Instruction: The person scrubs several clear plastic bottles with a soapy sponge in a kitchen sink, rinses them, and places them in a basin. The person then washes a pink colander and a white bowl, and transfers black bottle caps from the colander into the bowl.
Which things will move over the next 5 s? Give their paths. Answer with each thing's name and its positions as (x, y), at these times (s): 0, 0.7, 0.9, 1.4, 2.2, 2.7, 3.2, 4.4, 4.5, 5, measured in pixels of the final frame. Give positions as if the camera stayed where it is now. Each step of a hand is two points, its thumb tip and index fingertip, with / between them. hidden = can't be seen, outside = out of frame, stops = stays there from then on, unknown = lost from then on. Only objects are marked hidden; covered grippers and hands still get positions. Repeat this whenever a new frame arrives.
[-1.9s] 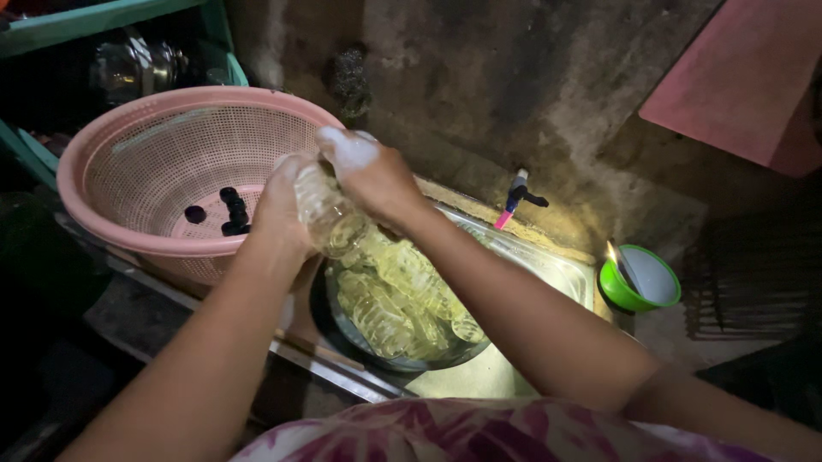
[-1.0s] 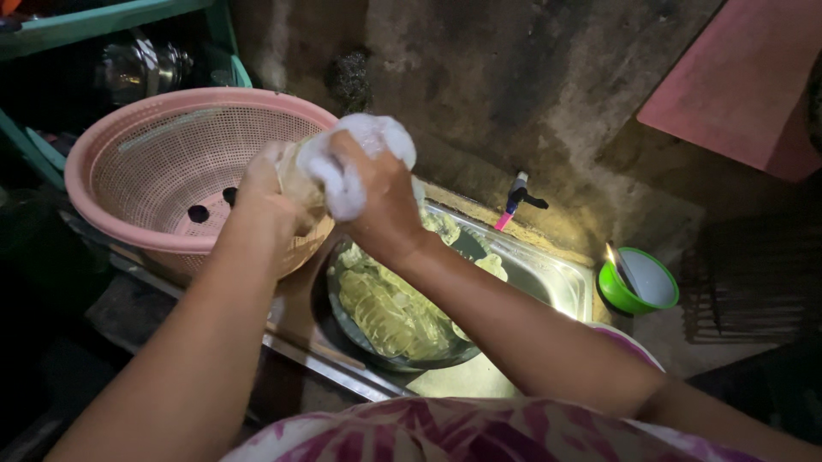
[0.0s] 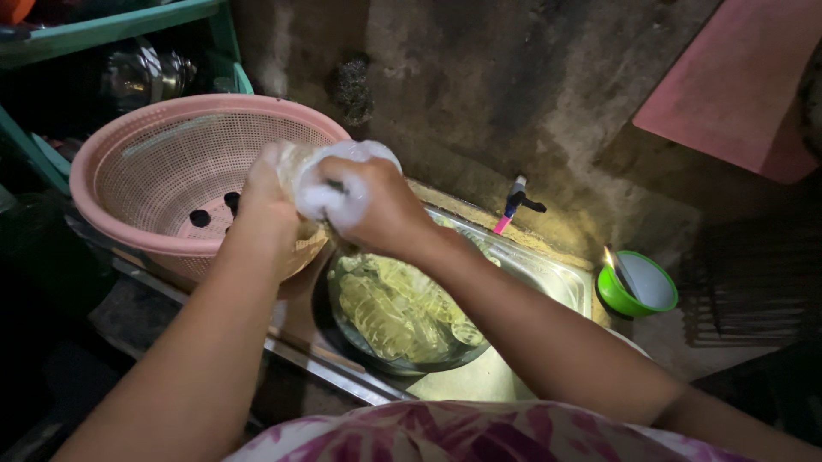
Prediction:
clear ribbed plastic bottle: (298, 177) (412, 238) (424, 251) (468, 284) (446, 288) hidden hidden (478, 277) stops
soapy green sponge: (340, 182) (444, 203) (455, 237) (510, 267) (526, 262) (495, 243) (533, 282) (643, 388) (646, 386) (682, 380)
magenta plastic bowl: (640, 357) (640, 357) (640, 357) (640, 357) (640, 357) (640, 357) (640, 357) (678, 401) (679, 400) (693, 387)
white plastic bowl: hidden hidden hidden hidden hidden hidden hidden (632, 407) (632, 407) (598, 394)
left hand: (281, 134)/(305, 139) (406, 213)/(418, 230) (410, 210)/(423, 222) (470, 250)/(475, 264) (445, 238)/(446, 252) (464, 240)/(472, 252) (481, 270)/(483, 280) (564, 362)/(548, 369) (564, 366)/(550, 375) (552, 378)/(546, 384)
right hand: (320, 191)/(316, 180) (416, 200)/(408, 200) (421, 233)/(427, 223) (480, 248)/(481, 260) (500, 235)/(511, 236) (471, 195)/(465, 208) (495, 284)/(498, 278) (582, 410)/(593, 410) (576, 404)/(588, 405) (594, 389)/(594, 372)

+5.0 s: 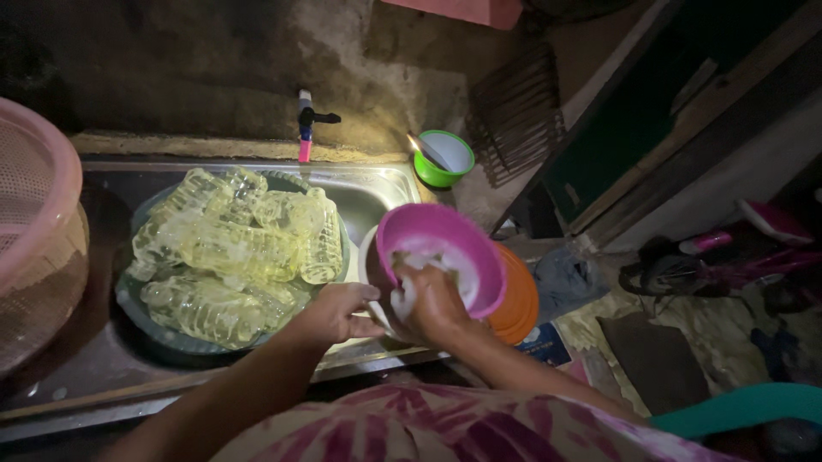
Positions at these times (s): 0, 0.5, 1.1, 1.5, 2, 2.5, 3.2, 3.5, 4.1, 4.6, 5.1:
soapy green sponge: (414, 269) (420, 249) (409, 304) (407, 316) (383, 345) (383, 345) (383, 345) (383, 345) hidden hidden hidden
magenta plastic bowl: (439, 261) (457, 233) (433, 287) (430, 299) (418, 311) (418, 311) (418, 311) (418, 311) (418, 311) (418, 311) hidden
white plastic bowl: (411, 285) (370, 284) (303, 262) (296, 249) (285, 235) (236, 207) (223, 201) (218, 245) (408, 283) (432, 292) (359, 299)
left hand: (374, 292)/(374, 298) (324, 283)/(317, 288) (218, 245)/(227, 251) (216, 243)/(226, 246) (211, 233)/(222, 236) (166, 226)/(179, 215) (7, 235)/(59, 274) (75, 231)/(99, 246) (319, 293)/(324, 295) (335, 290)/(338, 295) (102, 246)/(19, 207)
right hand: (399, 288)/(394, 273) (418, 251)/(415, 232) (399, 307)/(397, 298) (396, 350)/(398, 336) (365, 290)/(371, 293) (378, 190)/(337, 223) (313, 203)/(310, 212) (309, 217)/(310, 236) (461, 268)/(471, 267) (464, 263)/(475, 257) (167, 216)/(178, 167)

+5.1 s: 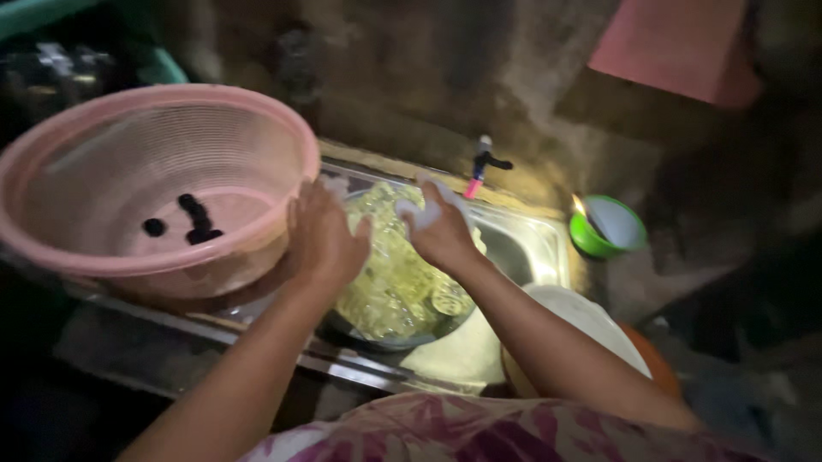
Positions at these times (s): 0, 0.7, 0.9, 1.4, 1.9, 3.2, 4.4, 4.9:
large pink colander: (159, 187) (145, 189) (145, 194) (120, 155) (151, 175) (321, 105) (716, 292) (729, 314)
bunch of black bottle caps: (193, 221) (193, 221) (193, 221) (191, 212) (214, 226) (344, 168) (628, 310) (650, 334)
left hand: (368, 218)/(338, 179) (110, 254)/(42, 284) (133, 273)/(132, 271) (107, 252)/(119, 238) (123, 276)/(131, 265) (214, 179)/(216, 181) (569, 246)/(567, 242) (580, 256)/(561, 267)
right hand: (404, 209)/(421, 177) (266, 212)/(267, 219) (274, 219)/(274, 220) (383, 221)/(377, 229) (426, 254)/(423, 257) (484, 124)/(495, 120) outside outside

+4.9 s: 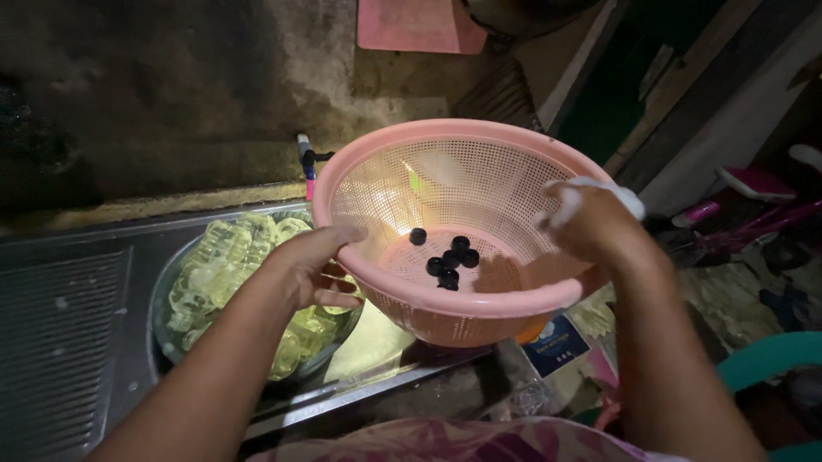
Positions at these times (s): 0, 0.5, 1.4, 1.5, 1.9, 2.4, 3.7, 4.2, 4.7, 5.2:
clear ribbed plastic bottle: hidden hidden (249, 294) (249, 294) (249, 294) (249, 294) (249, 294) (239, 307) (168, 268) (5, 305)
large pink colander: (465, 228) (468, 232) (481, 227) (484, 226) (478, 219) (461, 223) (470, 221) (470, 219) stops
grey-green basin of clear bottles: (257, 298) (257, 298) (257, 298) (257, 298) (257, 298) (257, 298) (252, 309) (247, 318) (189, 269) (27, 314)
bunch of black bottle caps: (447, 261) (447, 263) (450, 260) (451, 261) (449, 257) (434, 259) (432, 240) (426, 241) (418, 238) (408, 234)
left hand: (365, 231)/(360, 246) (355, 244)/(348, 228) (386, 256)/(371, 244) (387, 256)/(374, 247) (385, 246)/(347, 220) (374, 243)/(326, 197) (309, 388)/(291, 373) (242, 385)/(241, 380) (194, 358)/(197, 352) (17, 408)/(40, 408)
right hand: (540, 220)/(548, 190) (511, 239)/(512, 213) (525, 252)/(523, 244) (528, 256)/(525, 249) (528, 257)/(525, 249) (459, 243)/(464, 215) (404, 304)/(417, 293) (419, 294)/(427, 291) (425, 280)/(431, 277) (417, 277)/(425, 274)

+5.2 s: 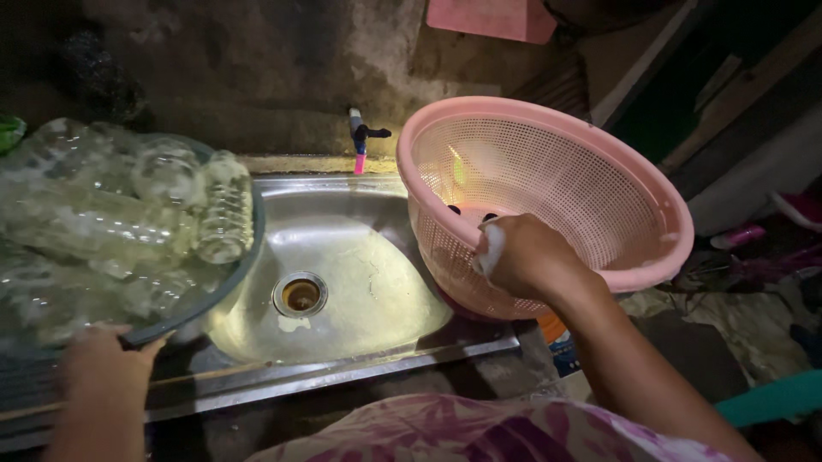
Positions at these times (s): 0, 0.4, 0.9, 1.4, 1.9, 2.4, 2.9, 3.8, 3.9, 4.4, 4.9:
clear ribbed plastic bottle: (109, 225) (35, 225) (24, 219) (24, 219) (24, 219) hidden hidden hidden hidden hidden hidden
magenta plastic bowl: hidden hidden hidden hidden (388, 299) (388, 299) (392, 295) (413, 294) (426, 290) (506, 271) (524, 270)
white plastic bowl: hidden hidden hidden (397, 272) (397, 272) (397, 272) (398, 265) (414, 261) (419, 256) (507, 238) (531, 238)
large pink colander: (542, 203) (540, 207) (543, 209) (502, 163) (389, 120) (325, 134) (305, 122) (325, 131) (324, 131) (348, 141) (342, 152)
grey-green basin of clear bottles: (116, 237) (53, 249) (61, 240) stops
bunch of black bottle caps: (473, 216) (471, 218) (463, 210) (453, 201) (379, 190) (318, 187) (313, 173) (316, 185) (314, 183) (324, 182) (354, 212)
left hand: (93, 321)/(109, 325) (12, 315)/(40, 330) (368, 174)/(363, 217) (414, 208)/(404, 190) (310, 206)/(289, 188) (256, 232)/(226, 192) (226, 243)/(205, 230) (255, 241)/(211, 203) (258, 241)/(208, 196) (287, 224)/(261, 194) (302, 239)/(270, 210)
right hand: (483, 257)/(488, 256) (481, 261)/(484, 260) (488, 258)/(488, 256) (459, 260)/(463, 251) (480, 247)/(458, 197) (436, 269)/(436, 266) (402, 292)/(402, 300) (413, 284)/(410, 289) (424, 281)/(422, 284) (518, 271)/(515, 265) (535, 278)/(529, 277)

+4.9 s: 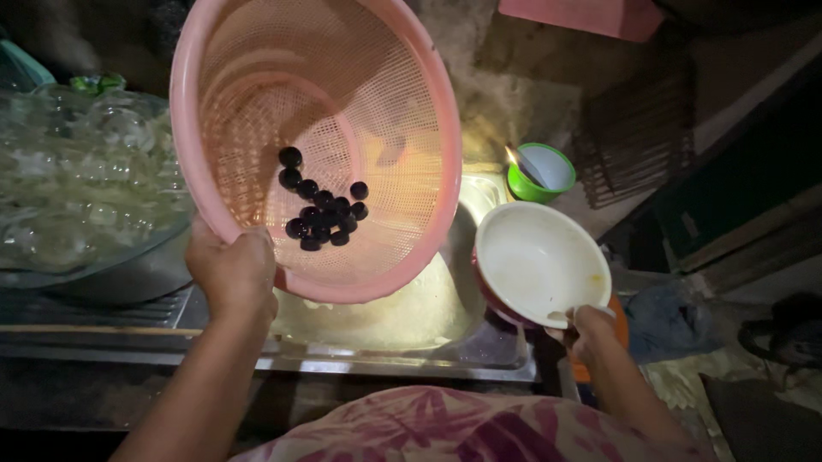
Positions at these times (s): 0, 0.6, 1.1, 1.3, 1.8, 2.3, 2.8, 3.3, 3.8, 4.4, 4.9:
magenta plastic bowl: (516, 302) (563, 281) stops
white plastic bowl: (543, 266) (601, 231) (425, 266) (375, 244) (352, 248) (418, 251) (547, 220) (557, 190) (477, 199) (415, 227) (376, 222)
large pink colander: (316, 141) (323, 137) (291, 119) (304, 106) (367, 87) (268, 109) (289, 175) (333, 251) (365, 232) (395, 251) (384, 239)
bunch of black bottle caps: (322, 205) (330, 202) (274, 158) (263, 149) (349, 256) (416, 261) (528, 228) (541, 200) (461, 210) (406, 239) (365, 246)
left hand: (257, 224)/(232, 192) (269, 232)/(244, 201) (228, 214)/(197, 189) (203, 225)/(166, 171) (174, 174)/(121, 95) (112, 185)/(34, 100) (144, 225)/(124, 178) (210, 239)/(169, 182) (287, 227)/(257, 191) (334, 230)/(306, 223) (341, 251)/(346, 257)
right hand: (569, 310)/(565, 307) (619, 280)/(620, 281) (479, 246)/(485, 251) (435, 240)/(433, 244) (418, 242)/(413, 244) (481, 255)/(485, 263) (601, 247)/(603, 243) (596, 234)/(597, 227) (528, 227)/(520, 229) (465, 253)/(466, 247) (441, 242)/(434, 248)

